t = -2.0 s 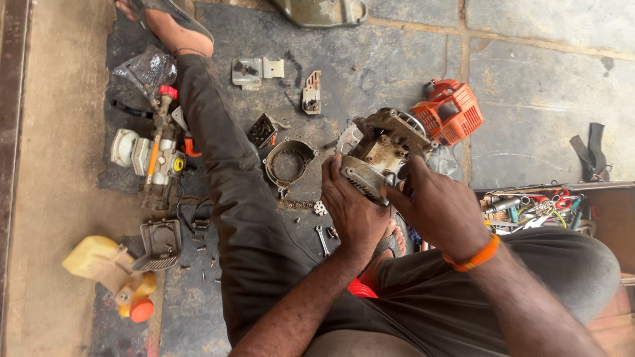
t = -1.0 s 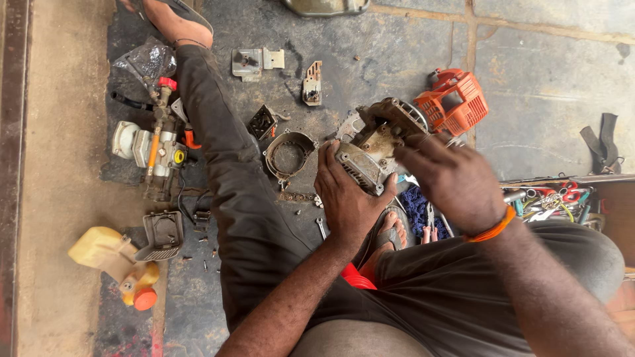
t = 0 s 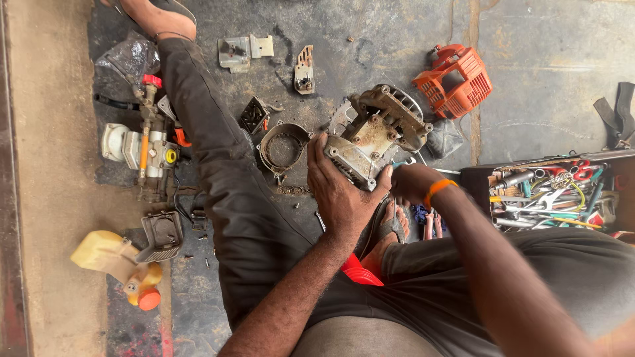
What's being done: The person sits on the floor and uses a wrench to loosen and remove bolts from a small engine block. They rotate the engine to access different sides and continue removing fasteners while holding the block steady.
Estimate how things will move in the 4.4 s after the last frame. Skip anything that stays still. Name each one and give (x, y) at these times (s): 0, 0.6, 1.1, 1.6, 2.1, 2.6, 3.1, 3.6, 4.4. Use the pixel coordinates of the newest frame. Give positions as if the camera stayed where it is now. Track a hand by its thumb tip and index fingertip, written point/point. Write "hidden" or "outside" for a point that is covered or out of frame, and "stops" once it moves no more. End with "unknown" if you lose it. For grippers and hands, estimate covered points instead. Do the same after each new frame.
thin hex key wrench: hidden (398, 153) (381, 156) (382, 154) (384, 151) (385, 149) (385, 158) hidden hidden
left hand: (389, 170)/(322, 136) (390, 169)/(319, 137) (404, 177)/(317, 144) (393, 170)/(315, 145) (392, 169)/(319, 141) (389, 170)/(319, 139) (405, 175)/(317, 146) (398, 177)/(317, 147) (398, 181)/(319, 148)
right hand: (391, 193)/(391, 203) (396, 160)/(400, 143) (386, 162)/(392, 154) (372, 156)/(386, 153) (400, 167)/(390, 150) (397, 159)/(394, 149) (388, 161)/(397, 160) (376, 161)/(393, 163) (371, 159)/(392, 156)

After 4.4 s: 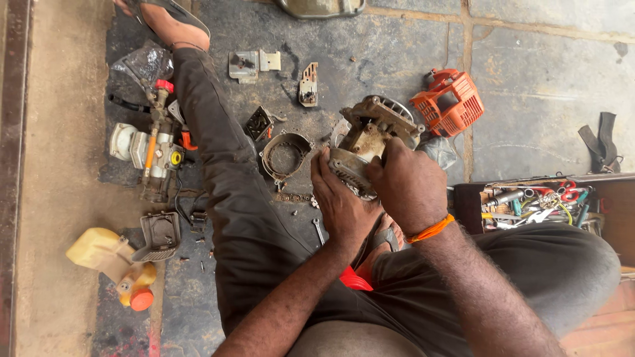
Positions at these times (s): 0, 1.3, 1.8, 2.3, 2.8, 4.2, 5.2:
right hand: (371, 163)/(390, 162) (405, 175)/(392, 160) (400, 170)/(383, 155) (402, 162)/(401, 152) (390, 165)/(393, 157) (372, 186)/(387, 173) (397, 169)/(388, 157)

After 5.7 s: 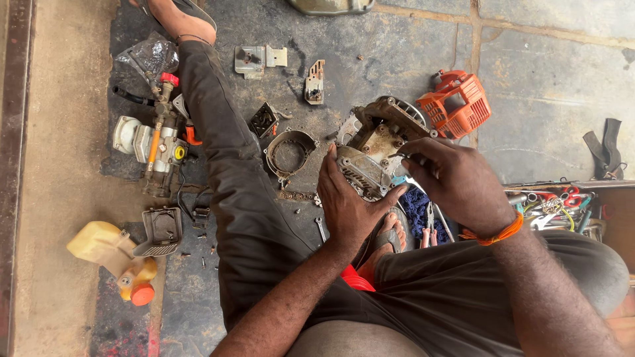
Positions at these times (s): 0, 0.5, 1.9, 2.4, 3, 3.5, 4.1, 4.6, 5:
thin hex key wrench: (394, 156) (391, 165) (383, 191) (387, 180) (393, 165) (399, 184) (392, 185) (384, 183) (379, 182)
right hand: (403, 167)/(406, 156) (394, 165)/(408, 167) (378, 165)/(398, 170) (399, 176)/(399, 162) (399, 170)/(406, 159) (398, 160)/(402, 173) (393, 160)/(391, 167) (393, 157)/(388, 165) (393, 156)/(385, 164)

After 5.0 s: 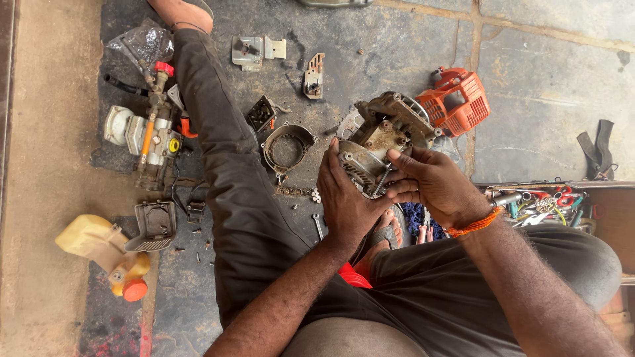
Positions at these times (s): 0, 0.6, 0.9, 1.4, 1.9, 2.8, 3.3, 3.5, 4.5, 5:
thin hex key wrench: (382, 179) (395, 160) (395, 161) (395, 161) (395, 162) hidden hidden hidden (391, 160) (397, 158)
right hand: (397, 153)/(388, 161) (407, 181)/(402, 158) (424, 159)/(400, 144) (404, 170)/(411, 155) (397, 171)/(408, 170) (413, 159)/(401, 141) (412, 170)/(414, 155) (408, 171)/(408, 159) (392, 171)/(397, 156) (417, 162)/(402, 152)

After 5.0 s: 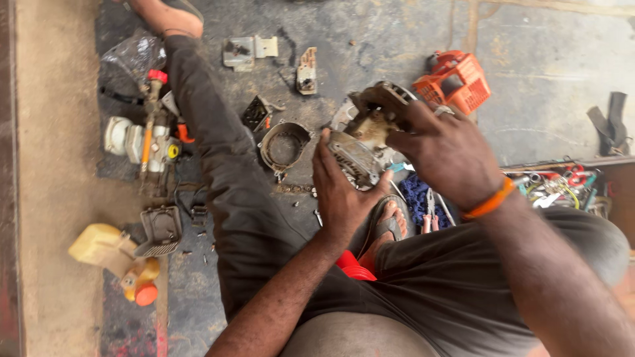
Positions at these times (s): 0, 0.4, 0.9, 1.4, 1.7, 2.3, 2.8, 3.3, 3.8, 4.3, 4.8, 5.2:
thin hex key wrench: (384, 149) (388, 147) (386, 148) (382, 151) (380, 154) (378, 175) (388, 146) (382, 148) (393, 168) (393, 172) (386, 170) (381, 173)
right hand: (407, 151)/(391, 142) (400, 155)/(398, 142) (389, 158)/(395, 149) (387, 158)/(397, 153) (382, 158)/(398, 160) (373, 153)/(384, 156) (406, 153)/(402, 138) (395, 158)/(385, 145) (386, 147)/(396, 164) (385, 147)/(394, 164) (382, 150)/(390, 161) (376, 152)/(381, 158)

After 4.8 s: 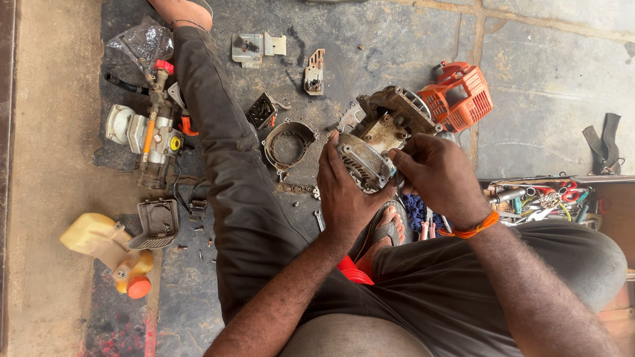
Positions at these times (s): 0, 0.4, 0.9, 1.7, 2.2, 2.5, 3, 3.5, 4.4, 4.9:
thin hex key wrench: (396, 175) (390, 178) (402, 150) (409, 176) (394, 181) (393, 178) (403, 149) hidden hidden hidden
left hand: (401, 183)/(334, 136) (402, 185)/(333, 136) (399, 179)/(333, 135) (401, 182)/(334, 135) (401, 183)/(333, 137) (402, 187)/(333, 138) (400, 183)/(333, 135) (400, 186)/(331, 134) (308, 212)/(241, 166) (329, 187)/(301, 158)
right hand: (393, 155)/(400, 166) (387, 157)/(390, 163) (423, 151)/(415, 136) (400, 156)/(409, 171) (391, 155)/(396, 167) (392, 150)/(389, 160) (421, 157)/(411, 151) (422, 190)/(421, 185) (347, 218)/(348, 215) (367, 244)/(358, 237)

